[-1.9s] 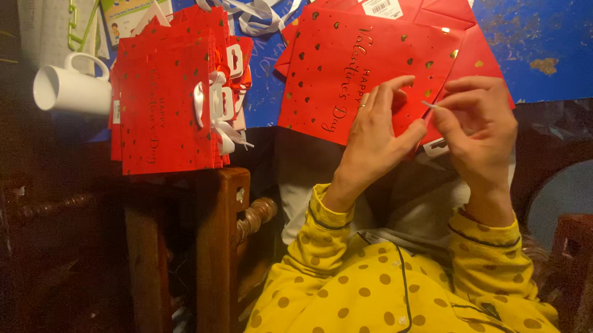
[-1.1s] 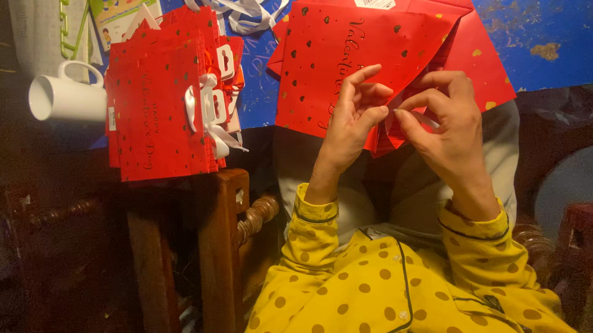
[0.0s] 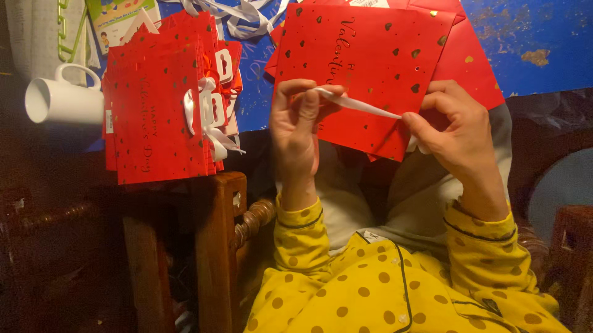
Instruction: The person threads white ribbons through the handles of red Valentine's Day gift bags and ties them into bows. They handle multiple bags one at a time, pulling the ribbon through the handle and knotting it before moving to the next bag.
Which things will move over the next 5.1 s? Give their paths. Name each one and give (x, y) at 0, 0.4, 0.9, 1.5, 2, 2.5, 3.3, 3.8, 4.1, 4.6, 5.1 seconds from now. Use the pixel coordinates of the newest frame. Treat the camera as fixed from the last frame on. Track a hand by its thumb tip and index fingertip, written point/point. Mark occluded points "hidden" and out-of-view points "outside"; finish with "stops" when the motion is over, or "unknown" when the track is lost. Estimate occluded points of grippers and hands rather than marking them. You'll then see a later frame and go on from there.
red Valentine's Day gift bag: (359, 78) (359, 78) (355, 79) (354, 78) (357, 81) (351, 79) (364, 86) (361, 84) (361, 78) (344, 65) (331, 91)
white satin ribbon: (363, 106) (347, 137) (325, 162) (303, 155) (364, 123) (318, 97) (390, 70) (496, 60) (466, 41) (372, 63) (373, 101)
left hand: (312, 93)/(315, 85) (262, 132)/(260, 119) (195, 188)/(185, 192) (198, 208)/(186, 183) (385, 70)/(387, 53) (406, 80)/(408, 71) (356, 73)/(352, 53) (407, 101)/(371, 66) (431, 116)/(393, 68) (377, 106)/(365, 116) (372, 114)/(362, 115)
right hand: (408, 116)/(413, 111) (407, 119)/(410, 113) (410, 117)/(433, 74) (390, 118)/(400, 111) (400, 110)/(440, 55) (426, 95)/(430, 59) (519, 59)/(515, 64) outside (532, 84)/(519, 77) (395, 99)/(393, 108) (392, 102)/(397, 100)

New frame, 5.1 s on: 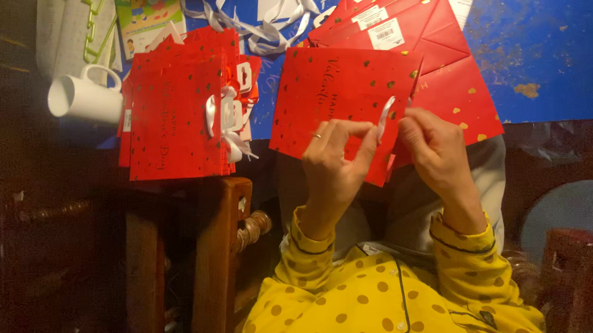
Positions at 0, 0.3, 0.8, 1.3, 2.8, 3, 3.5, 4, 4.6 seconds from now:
red Valentine's Day gift bag: (343, 106) (386, 101) (190, 103) (191, 116) stops
white satin ribbon: (385, 116) (442, 87) (257, 64) (224, 104) stops
red Valentine's Day gift bag with hang tab: (435, 60) (435, 60) (435, 60) (435, 60) (435, 60) (435, 60) (404, 88) (392, 75) (394, 76)
white satin ribbon: hidden hidden hidden hidden (348, 79) (414, 84) (455, 193) (412, 216) (428, 147)
left hand: (378, 132)/(368, 131) (383, 153)/(371, 151) (368, 179)/(352, 188) (323, 56)/(315, 36) (375, 131)/(381, 118) (387, 150)/(391, 138) (402, 170)/(407, 138) (399, 132)/(393, 122) (391, 131)/(391, 113)
right hand: (395, 123)/(400, 122) (462, 104)/(453, 119) (317, 76)/(312, 65) (401, 90)/(399, 76) (394, 132)/(390, 125) (487, 132)/(492, 126) (537, 197)/(529, 196) (464, 194)/(460, 200) (411, 136)/(419, 135)

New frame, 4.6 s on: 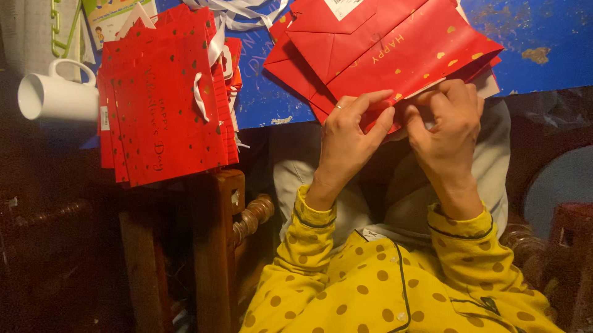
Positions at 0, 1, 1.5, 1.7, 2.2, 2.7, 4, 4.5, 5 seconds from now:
red Valentine's Day gift bag with hang tab: (389, 46) (396, 50) (392, 51) (392, 52) (389, 54) (388, 53) (392, 67) stops
white satin ribbon: (428, 123) (361, 134) (342, 133) (356, 129) (324, 122) (325, 124) (373, 67) (423, 82) (518, 94)
left hand: (388, 109)/(386, 90) (290, 157)/(281, 147) (272, 119)/(265, 115) (336, 82)/(337, 80) (422, 86)/(417, 84) (434, 84)/(419, 84) (334, 61)/(344, 33) (366, 71)/(374, 36) (421, 111)/(413, 66)
right hand: (410, 112)/(419, 110) (412, 109)/(416, 103) (408, 117)/(434, 90) (409, 119)/(435, 90) (408, 124)/(432, 87) (415, 124)/(428, 90) (466, 87)/(468, 85) (568, 98)/(558, 89) outside

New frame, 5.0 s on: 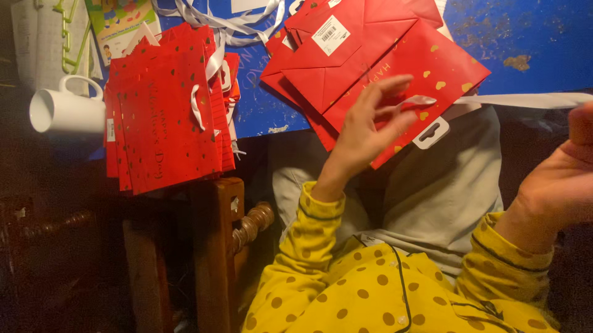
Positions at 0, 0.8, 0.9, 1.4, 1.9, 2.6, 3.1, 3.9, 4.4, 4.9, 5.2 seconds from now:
red Valentine's Day gift bag with hang tab: (382, 74) (389, 64) (389, 61) (406, 68) (449, 46) (404, 56) (401, 49) (394, 50) (392, 52) (383, 55) (382, 57)
white satin ribbon: (510, 100) (401, 95) (389, 96) (422, 113) hidden hidden hidden hidden hidden hidden hidden
white satin ribbon: hidden hidden hidden hidden hidden (265, 32) (370, 80) (478, 111) (422, 185) (392, 150) (390, 160)
white satin ribbon: hidden hidden hidden hidden hidden (245, 27) (297, 58) (301, 41) stops
left hand: (413, 118)/(404, 75) (387, 126)/(382, 112) (375, 129)/(371, 112) (394, 142)/(405, 115) (318, 119)/(314, 110) (298, 26)/(279, 18) (353, 88)/(351, 62) (418, 113)/(426, 97) (438, 112)/(428, 72) (407, 107)/(401, 73) (398, 114)/(395, 83)
right hand: outside (414, 121)/(416, 103) (405, 124)/(404, 99) (462, 123)/(477, 98) (522, 104)/(562, 76) (470, 103)/(485, 82) (433, 127)/(437, 110) (557, 150)/(584, 147) (530, 158)/(540, 152) (434, 114)/(438, 108) (417, 111)/(420, 108)

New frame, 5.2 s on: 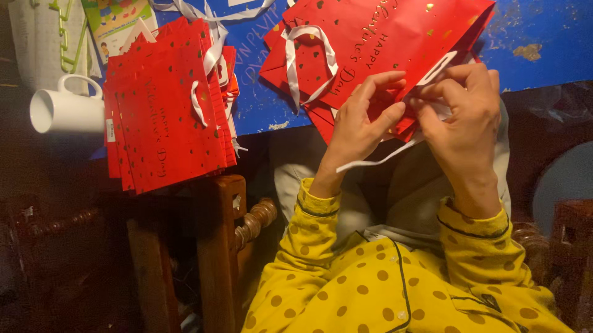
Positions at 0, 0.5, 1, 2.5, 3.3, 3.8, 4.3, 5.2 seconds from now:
red Valentine's Day gift bag with hang tab: (385, 48) (383, 52) (384, 54) (388, 53) (373, 64) (373, 68) (374, 65) (364, 27)
white satin ribbon: (394, 154) (385, 126) (375, 95) (330, 86) (329, 82) (458, 84) (437, 73) (384, 47)
left hand: (401, 106)/(399, 74) (394, 103)/(396, 91) (338, 91)/(341, 84) (409, 80)/(425, 61) (394, 84)/(409, 62) (371, 84)/(380, 42) (417, 129)/(391, 45) (370, 87)/(365, 72)
right hand: (421, 103)/(425, 100) (410, 105)/(420, 106) (419, 100)/(420, 96) (419, 111)/(437, 71) (440, 80)/(439, 82) (583, 74)/(570, 66) unknown

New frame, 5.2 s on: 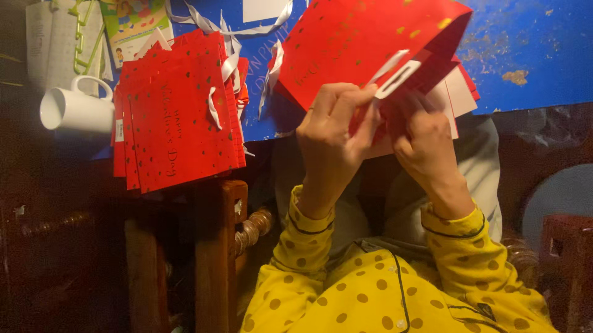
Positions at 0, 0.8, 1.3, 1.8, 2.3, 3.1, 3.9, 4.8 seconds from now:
red Valentine's Day gift bag with hang tab: (371, 48) (384, 60) (236, 93) (181, 121) stops
white satin ribbon: (389, 67) (443, 96) (294, 77) (216, 99) stops
white satin ribbon: (274, 69) (274, 69) (274, 69) (274, 69) (274, 34) (360, 137) (405, 174) (376, 139)
pale pink gift bag with fish tin picture: (435, 97) (435, 97) (435, 97) (435, 97) (435, 97) (435, 97) (391, 86) (387, 86)
left hand: (373, 103)/(369, 89) (444, 130)/(448, 111) (364, 205)/(364, 211) (322, 78)/(309, 59) (320, 62)/(308, 41) (359, 172)/(368, 155) (378, 160)/(369, 136) (374, 145)/(374, 139)
right hand: (396, 119)/(389, 99) (476, 122)/(483, 94) (351, 83)/(342, 83) (382, 93)/(379, 69) (405, 116)/(396, 110) (438, 159)/(442, 154) (416, 178)/(414, 169) (403, 153)/(412, 152)

